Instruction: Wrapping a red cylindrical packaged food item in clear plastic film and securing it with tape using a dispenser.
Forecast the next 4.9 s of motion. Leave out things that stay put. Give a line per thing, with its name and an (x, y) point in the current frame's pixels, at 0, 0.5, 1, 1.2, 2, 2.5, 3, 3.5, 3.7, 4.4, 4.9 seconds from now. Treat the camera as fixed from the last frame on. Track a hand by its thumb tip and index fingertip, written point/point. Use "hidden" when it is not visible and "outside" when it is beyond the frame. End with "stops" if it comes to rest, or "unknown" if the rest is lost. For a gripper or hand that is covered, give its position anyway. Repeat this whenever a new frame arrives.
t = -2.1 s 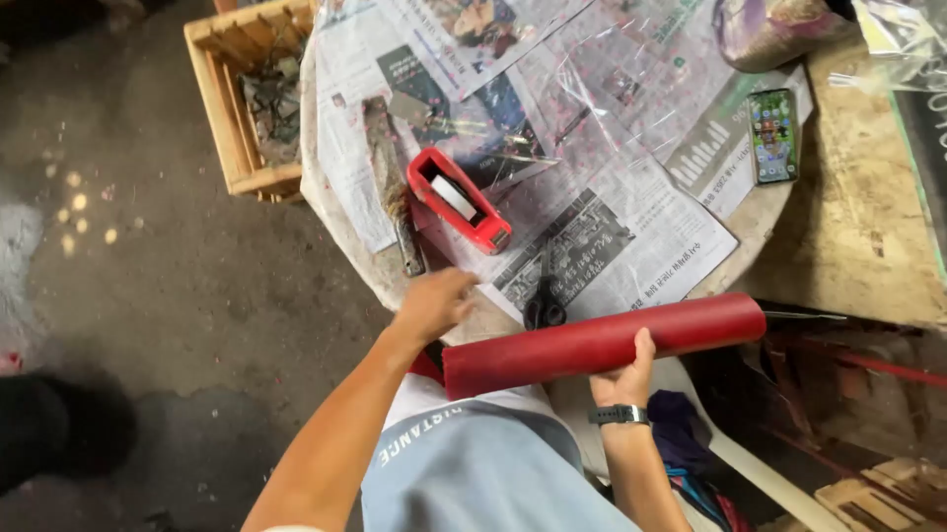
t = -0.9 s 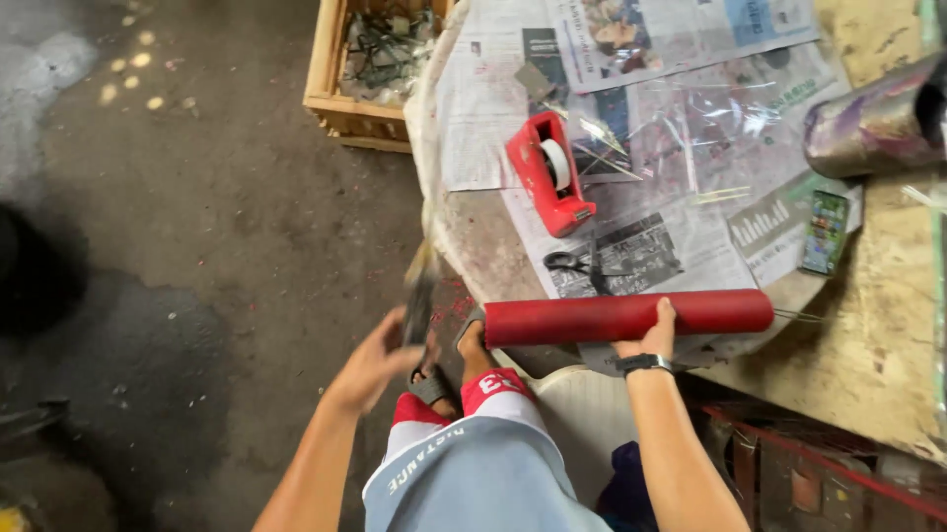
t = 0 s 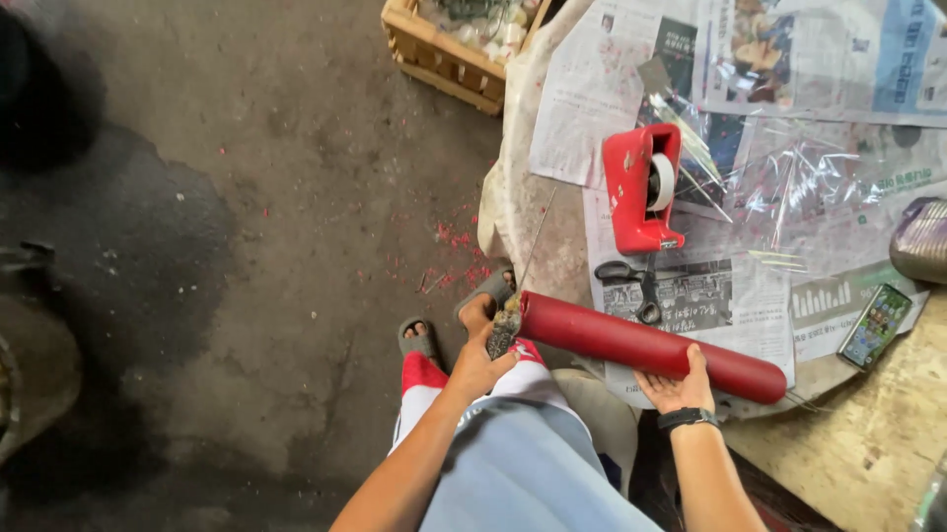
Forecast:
long red cylinder: (651, 349) (646, 367) (628, 371) (618, 374) (611, 387) (616, 389) (606, 390) (620, 373) (624, 373) (611, 384) (615, 382)
long knife with dark handle: (522, 281) (505, 320) (491, 368) (499, 364) (501, 363) (499, 365) (491, 369) (486, 353) (494, 348) (503, 347) (481, 368)
left hand: (517, 355)/(504, 327) (503, 384)/(487, 352) (489, 418)/(472, 396) (499, 412)/(483, 389) (497, 424)/(479, 409) (497, 424)/(484, 398) (483, 422)/(464, 393) (481, 406)/(466, 386) (489, 396)/(475, 375) (498, 395)/(486, 375) (481, 417)/(462, 383)
right hand: (694, 345)/(670, 364) (538, 362)/(554, 300) (521, 352)/(541, 303) (518, 350)/(536, 302) (523, 359)/(531, 322) (524, 363)/(530, 325) (518, 363)/(527, 320) (523, 355)/(534, 303) (525, 361)/(530, 302) (518, 363)/(526, 315) (527, 367)/(530, 313)

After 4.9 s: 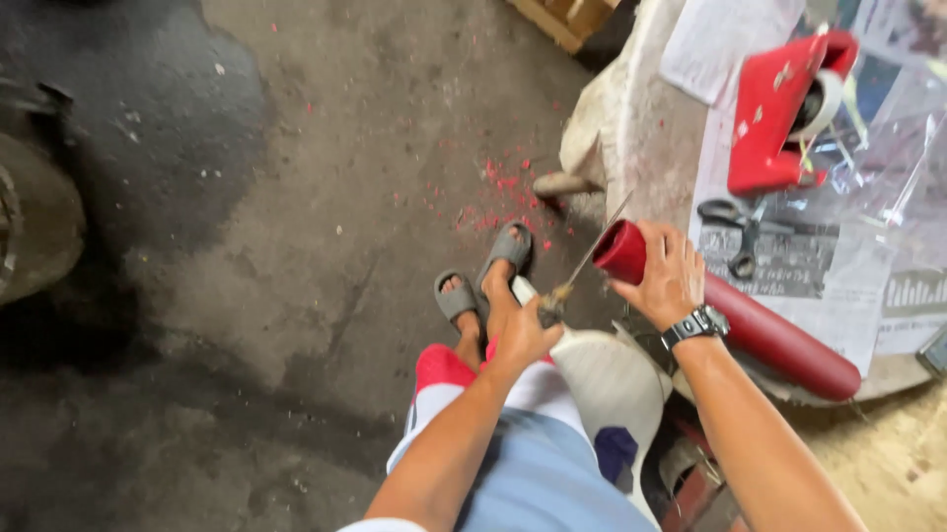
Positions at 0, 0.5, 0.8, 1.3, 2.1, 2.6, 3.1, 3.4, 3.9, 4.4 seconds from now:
long red cylinder: (728, 313) (746, 300) (752, 306) (766, 308) (765, 306) (761, 308) (758, 314) (760, 315) (758, 321) (754, 326)
long knife with dark handle: (580, 269) (575, 263) (609, 251) (616, 252) (618, 245) (624, 251) (620, 236) (613, 245) (620, 248) (621, 253)
left hand: (567, 323)/(544, 289) (563, 334)/(546, 314) (595, 317)/(578, 295) (600, 317)/(584, 298) (598, 305)/(587, 288) (607, 317)/(589, 297) (596, 300)/(582, 286) (590, 302)/(580, 286) (598, 309)/(581, 295) (602, 317)/(588, 296)
right hand: (615, 288)/(641, 224) (619, 289)/(640, 217) (618, 288)/(641, 230) (621, 284)/(652, 237) (625, 279)/(652, 229) (621, 282)/(652, 229) (626, 277)/(656, 224) (625, 276)/(656, 226) (622, 284)/(654, 230) (620, 292)/(660, 237)

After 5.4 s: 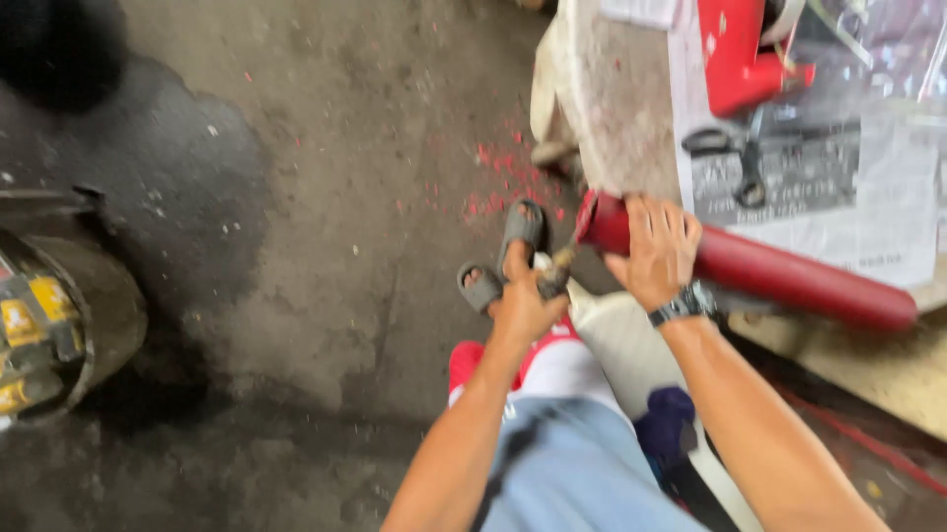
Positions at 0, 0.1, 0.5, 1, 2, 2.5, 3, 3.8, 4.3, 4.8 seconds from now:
long red cylinder: (747, 265) (749, 263) (747, 265) (747, 263) (753, 264) (763, 265) (766, 248) (754, 279) (756, 279) (749, 277)
long knife with dark handle: (574, 241) (588, 223) (571, 231) (576, 228) (584, 231) (581, 234) (580, 213) (593, 217) (590, 227) (570, 233)
left hand: (573, 296)/(523, 240) (578, 300)/(560, 273) (570, 304)/(552, 294) (574, 295)/(555, 283) (579, 298)/(555, 287) (583, 293)/(568, 287) (572, 280)/(558, 267) (581, 286)/(568, 275) (584, 295)/(565, 276) (564, 291)/(522, 239)
right hand: (611, 258)/(630, 198) (604, 254)/(629, 198) (606, 254)/(628, 199) (607, 252)/(628, 196) (607, 259)/(629, 199) (604, 242)/(634, 195) (611, 238)/(625, 175) (609, 260)/(628, 191) stops

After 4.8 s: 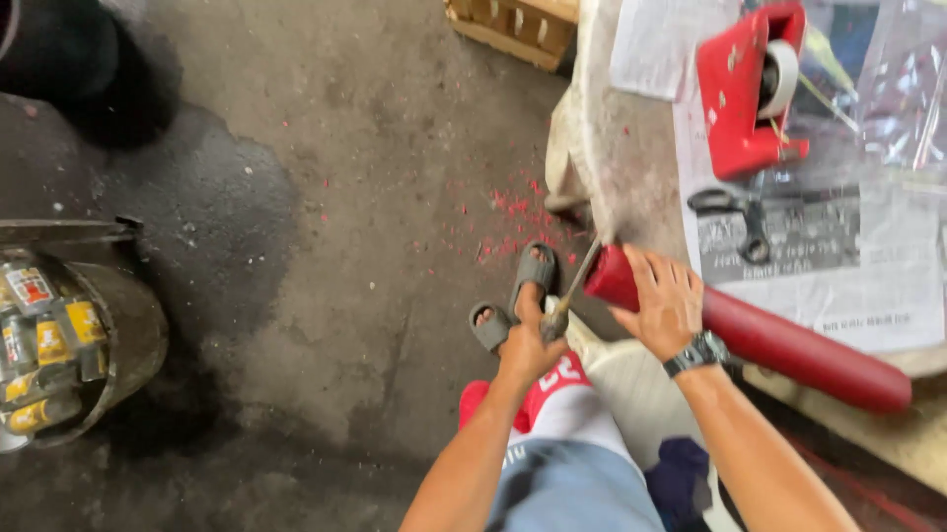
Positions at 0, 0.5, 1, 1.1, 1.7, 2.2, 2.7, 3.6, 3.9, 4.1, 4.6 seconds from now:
long red cylinder: (749, 331) (745, 333) (743, 324) (747, 335) (759, 304) (761, 298) (777, 287) (777, 283) (776, 287) (777, 287) (797, 285)
long knife with dark handle: (577, 281) (575, 295) (595, 275) (581, 279) (580, 256) (590, 255) (598, 249) (589, 251) (593, 246) (589, 244) (540, 209)
left hand: (571, 336)/(532, 284) (588, 344)/(531, 278) (582, 332)/(566, 314) (572, 346)/(528, 287) (575, 315)/(562, 303) (582, 314)/(571, 296) (586, 312)/(574, 300) (583, 309)/(574, 291) (585, 308)/(575, 295) (586, 305)/(575, 289) (554, 276)/(533, 267)
right hand: (615, 311)/(628, 249) (607, 308)/(630, 257) (611, 302)/(626, 246) (613, 312)/(627, 253) (619, 284)/(633, 223) (615, 279)/(631, 218) (627, 268)/(631, 207) (633, 261)/(636, 211) (633, 264)/(636, 214) (633, 260)/(638, 212) (663, 274)/(698, 221)

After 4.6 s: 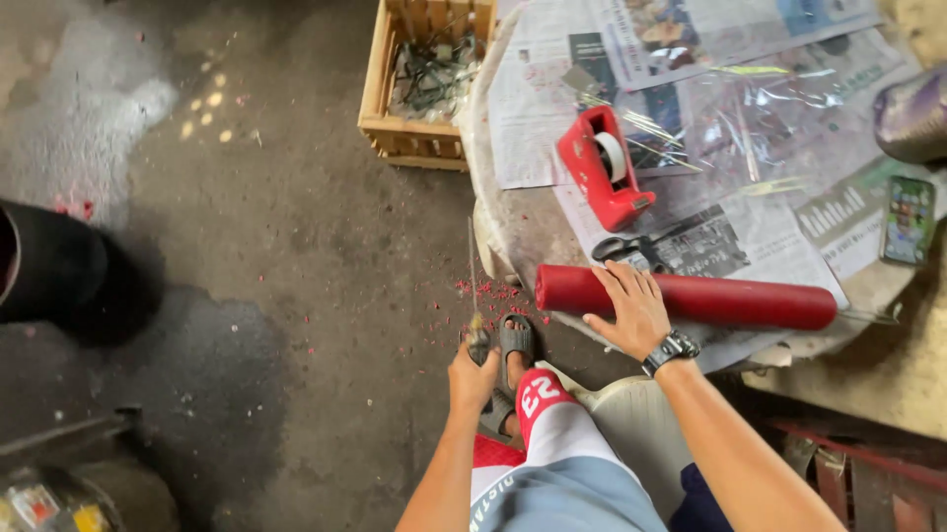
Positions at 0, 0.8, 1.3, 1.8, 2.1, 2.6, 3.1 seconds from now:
long knife with dark handle: (475, 296) (535, 175) (527, 190) stops
left hand: (497, 349)/(481, 346) (538, 225)/(520, 197) (546, 309)/(580, 252) (521, 342)/(523, 289) (543, 337)/(524, 301) (534, 328)/(539, 321) (511, 297)/(520, 313)
right hand: (587, 320)/(595, 270) (705, 310)/(720, 287) (738, 283)/(744, 327) (725, 268)/(743, 324) (728, 263)/(747, 323) (724, 262)/(740, 312) (739, 262)/(748, 313)

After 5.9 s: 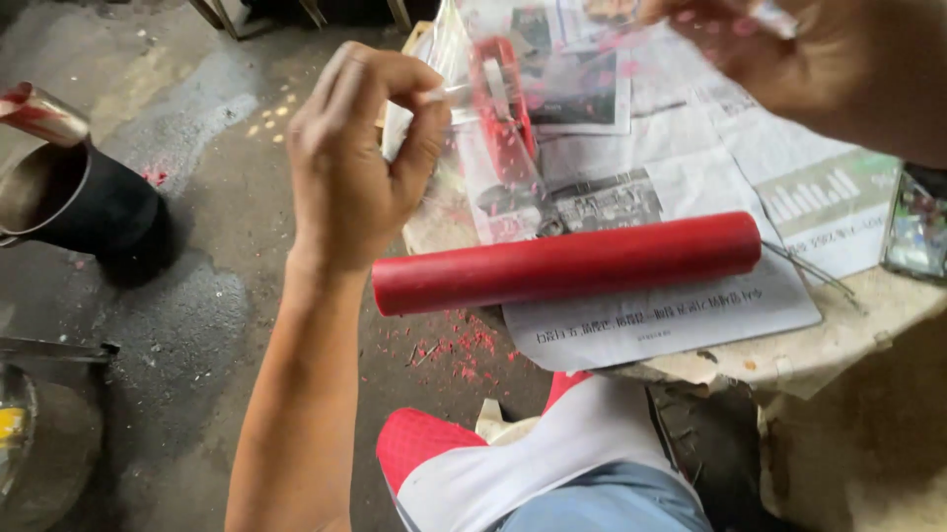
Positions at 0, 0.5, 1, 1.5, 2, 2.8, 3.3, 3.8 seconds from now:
clear plastic film with pink dots: (547, 89) outside (661, 16) (558, 211) (545, 221) (534, 236) (555, 243) (584, 228)
left hand: (433, 92)/(427, 93) (434, 68)/(426, 72) (391, 102)/(359, 105) (286, 134)/(271, 153) (370, 297)/(372, 291) (349, 281)/(349, 281) (359, 288)/(360, 290) (363, 289)/(362, 295)

